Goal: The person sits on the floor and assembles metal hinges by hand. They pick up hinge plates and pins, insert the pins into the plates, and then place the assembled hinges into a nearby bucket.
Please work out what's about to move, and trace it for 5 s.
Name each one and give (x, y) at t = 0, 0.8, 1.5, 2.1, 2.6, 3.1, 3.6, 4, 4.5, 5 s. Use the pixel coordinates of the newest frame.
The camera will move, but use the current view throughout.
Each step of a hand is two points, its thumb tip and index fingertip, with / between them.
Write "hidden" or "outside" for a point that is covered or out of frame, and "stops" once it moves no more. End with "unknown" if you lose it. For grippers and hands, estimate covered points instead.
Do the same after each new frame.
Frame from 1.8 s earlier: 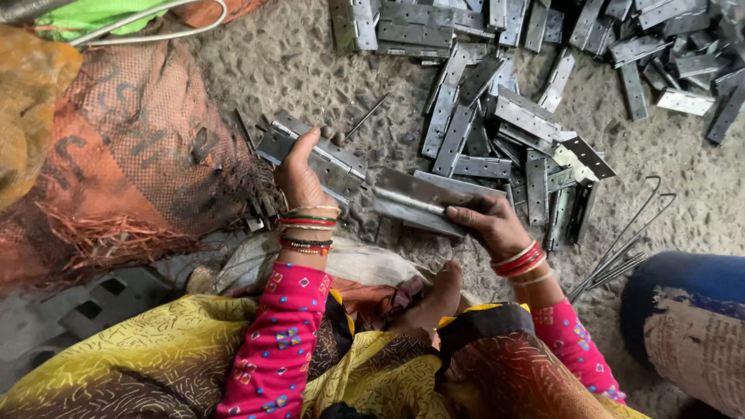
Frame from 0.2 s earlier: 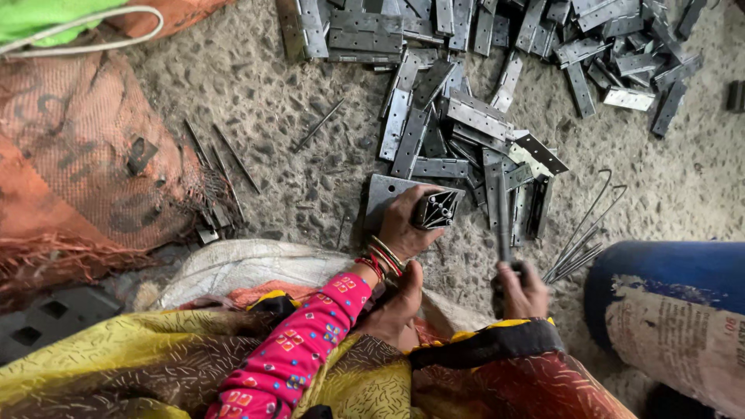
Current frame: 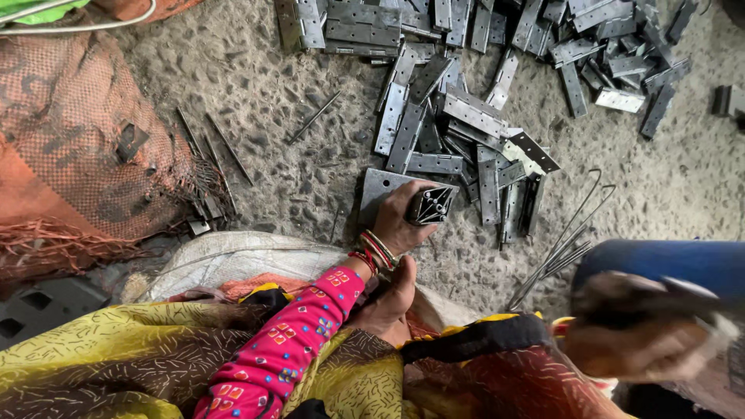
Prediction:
metal striking rod: (652, 300) (447, 217) (414, 223) (468, 218) stops
stack of steel hinges: (430, 205) (429, 208) (438, 202) (434, 208) (405, 191) (486, 227) outside outside hidden hidden
left hand: (437, 220)/(432, 188) (440, 218)/(434, 187) (441, 219)/(442, 187) (441, 220)/(438, 190) (411, 186)/(409, 178) (460, 200)/(467, 198) (367, 160)/(378, 160) (370, 157)/(383, 156) (390, 157)/(398, 153) (390, 161)/(396, 152)
right hand: (623, 267)/(603, 263) (460, 259)/(456, 249) (452, 266)/(455, 252) (478, 247)/(481, 243) (457, 231)/(454, 220) (510, 255)/(489, 238) outside outside (692, 159)/(682, 148) (484, 212)/(508, 182)

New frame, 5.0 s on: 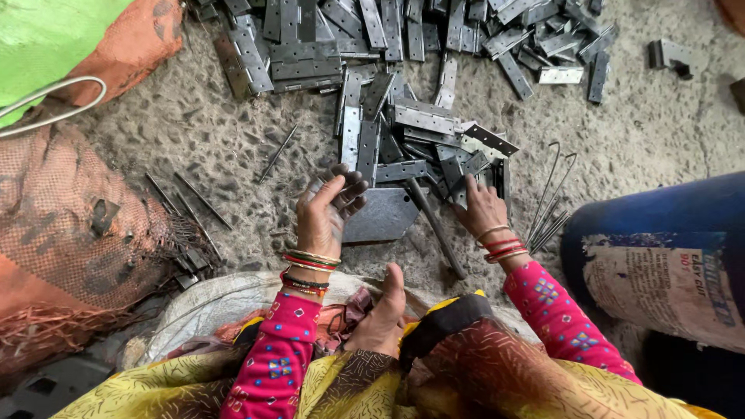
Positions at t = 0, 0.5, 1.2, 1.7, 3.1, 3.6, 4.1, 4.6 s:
stack of steel hinges: (468, 172) (474, 171) (389, 214) (337, 204) (354, 215) stops
left hand: (337, 180)/(342, 171) (353, 190)/(356, 182) (373, 201)/(360, 201) (341, 185)/(348, 169) (355, 197)/(358, 193) (361, 205)/(360, 200) (367, 205)/(372, 200) (366, 207)/(369, 201)
right hand: (454, 208)/(470, 176) (462, 198)/(471, 181) (414, 199)/(399, 206) (433, 128)/(435, 117) (429, 176)/(423, 177) (497, 147)/(503, 144) (440, 161)/(445, 156) (483, 195)/(476, 171)

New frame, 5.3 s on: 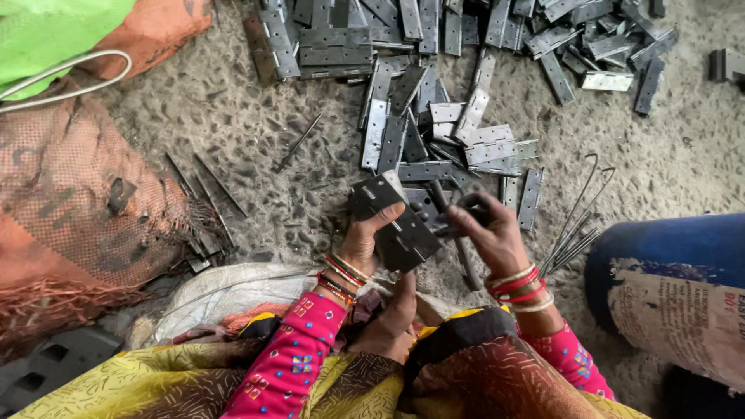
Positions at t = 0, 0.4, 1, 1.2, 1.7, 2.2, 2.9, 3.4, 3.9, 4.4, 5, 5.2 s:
metal striking rod: (456, 239) (456, 239) (456, 239) (454, 236) (448, 229) (459, 228) (423, 221) (422, 216) (434, 216) (473, 208) (455, 204) (513, 201)
stack of steel hinges: (393, 221) (387, 224) (388, 226) (392, 221) (360, 200) (417, 234) (415, 224) stops
steel hinge: (530, 199) (530, 195) (537, 189) (422, 196) hidden hidden hidden hidden hidden hidden hidden hidden
left hand: (394, 208)/(392, 199) (362, 196)/(402, 205) (380, 205)/(401, 201) (381, 205)/(395, 200) (352, 202)/(374, 185) (426, 240)/(416, 202) (431, 237)/(418, 201) stops
right hand: (457, 214)/(460, 208) (518, 215)/(538, 215) (551, 203)/(548, 201) (452, 235)/(459, 216) (456, 260)/(465, 246) (471, 254)/(465, 260) (459, 267)/(453, 262) (449, 265)/(445, 259) (467, 263)/(460, 262) (485, 259)/(473, 259) (475, 253)/(466, 263) (521, 261)/(501, 267)

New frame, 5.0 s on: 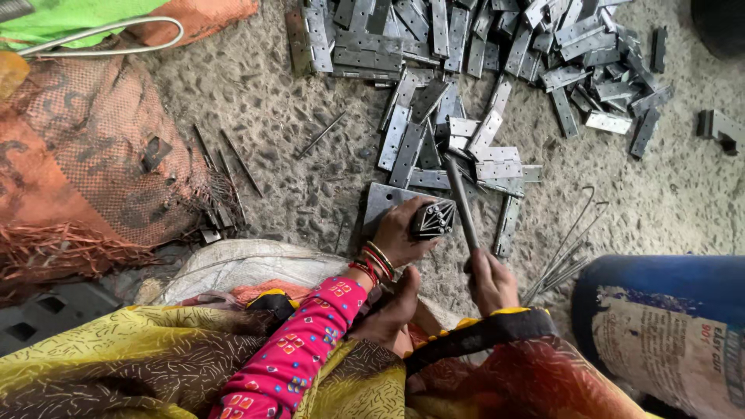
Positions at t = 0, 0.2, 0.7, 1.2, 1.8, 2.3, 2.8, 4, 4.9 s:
metal striking rod: (462, 209) (517, 210) (473, 218) (460, 235) stops
stack of steel hinges: (432, 219) (435, 219) (434, 223) (409, 204) (508, 253) outside outside hidden hidden
left hand: (440, 237)/(434, 201) (442, 235)/(435, 200) (442, 238)/(433, 203) (420, 193)/(419, 186) (445, 213)/(460, 219) (392, 181)/(395, 183) (398, 184)/(400, 177) (393, 171)/(398, 169) (403, 179)/(408, 176)
right hand: (478, 256)/(469, 266) (522, 266)/(502, 271) (479, 264)/(471, 275) (467, 246)/(470, 234) (513, 272)/(493, 253) outside outside (504, 160)/(498, 136) (498, 169)/(497, 166)

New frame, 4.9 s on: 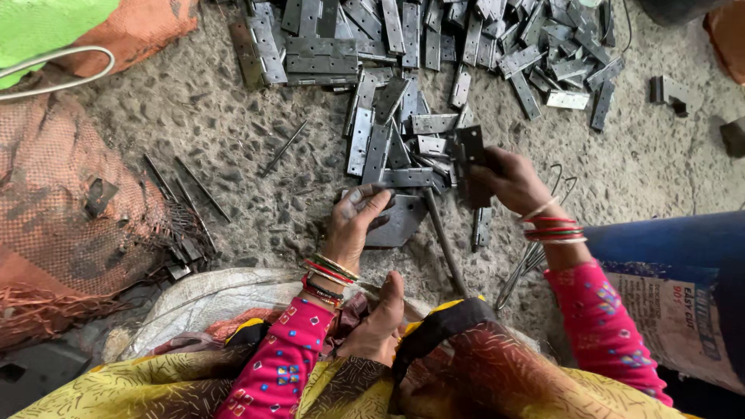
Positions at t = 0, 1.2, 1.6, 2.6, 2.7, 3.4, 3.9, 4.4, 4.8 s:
stack of steel hinges: (471, 166) (327, 201) (327, 204) (354, 208) (352, 207) (339, 202) (343, 204) (334, 209) (331, 208)
steel hinge: hidden (491, 158) (393, 210) (395, 224) (394, 222) hidden hidden hidden hidden
steel hinge: (377, 151) (377, 151) (377, 151) (377, 151) (377, 151) (377, 148) (383, 148) (382, 154) (463, 156)
left hand: (382, 195)/(386, 189) (335, 186)/(340, 182) (339, 186)/(329, 186) (380, 216)/(376, 205) (380, 213)/(376, 202) (358, 195)/(354, 186) (356, 190)/(358, 189) (344, 189)/(339, 192) (341, 191)/(341, 189)
right hand: (473, 171)/(472, 168) (482, 181)/(498, 169) (399, 232)/(401, 205) (418, 217)/(411, 219) (420, 213)/(412, 215) (369, 170)/(392, 161) (369, 175)/(392, 166) (380, 159)/(389, 159) (447, 184)/(456, 168)

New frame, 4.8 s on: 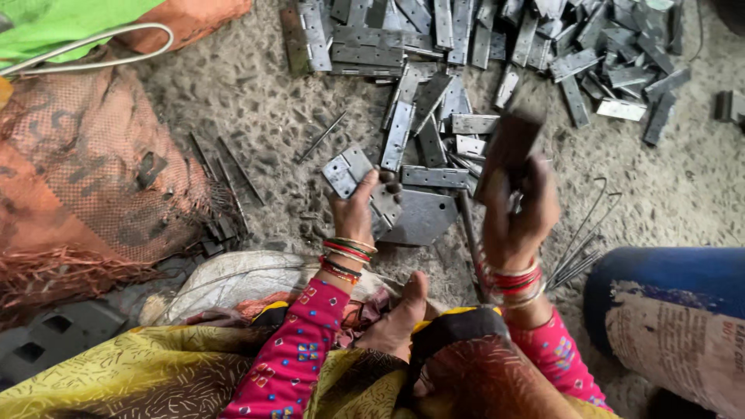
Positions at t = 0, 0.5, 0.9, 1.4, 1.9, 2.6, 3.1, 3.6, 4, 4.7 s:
stack of steel hinges: (362, 190) (364, 199) (380, 200) (400, 203) (403, 207) (388, 208) (391, 201) (358, 190) (357, 188) (350, 186)
steel hinge: (509, 151) (431, 209) (454, 183) (421, 211) hidden hidden hidden hidden hidden hidden
steel hinge: (515, 221) (515, 221) (515, 221) (515, 221) (515, 221) (515, 217) (440, 198) hidden hidden hidden
steel hinge: (397, 135) (397, 135) (397, 135) (397, 135) (397, 135) (397, 135) (397, 135) (399, 121) (401, 130) (423, 189)
left hand: (374, 174)/(374, 172) (372, 182)/(369, 180) (398, 188)/(391, 182) (427, 210)/(420, 197) (416, 207)/(420, 200) (407, 204)/(406, 196) (401, 192)/(409, 190) (374, 181)/(366, 173) (373, 178)/(367, 173) (366, 179)/(360, 176)
right hand: (487, 179)/(499, 163) (434, 230)/(447, 210) (449, 204)/(456, 199) (428, 222)/(430, 211) (422, 224)/(426, 209) (503, 232)/(528, 224) (472, 197)/(467, 198) (382, 144)/(412, 132) (397, 140)/(409, 134) (428, 217)/(437, 186)

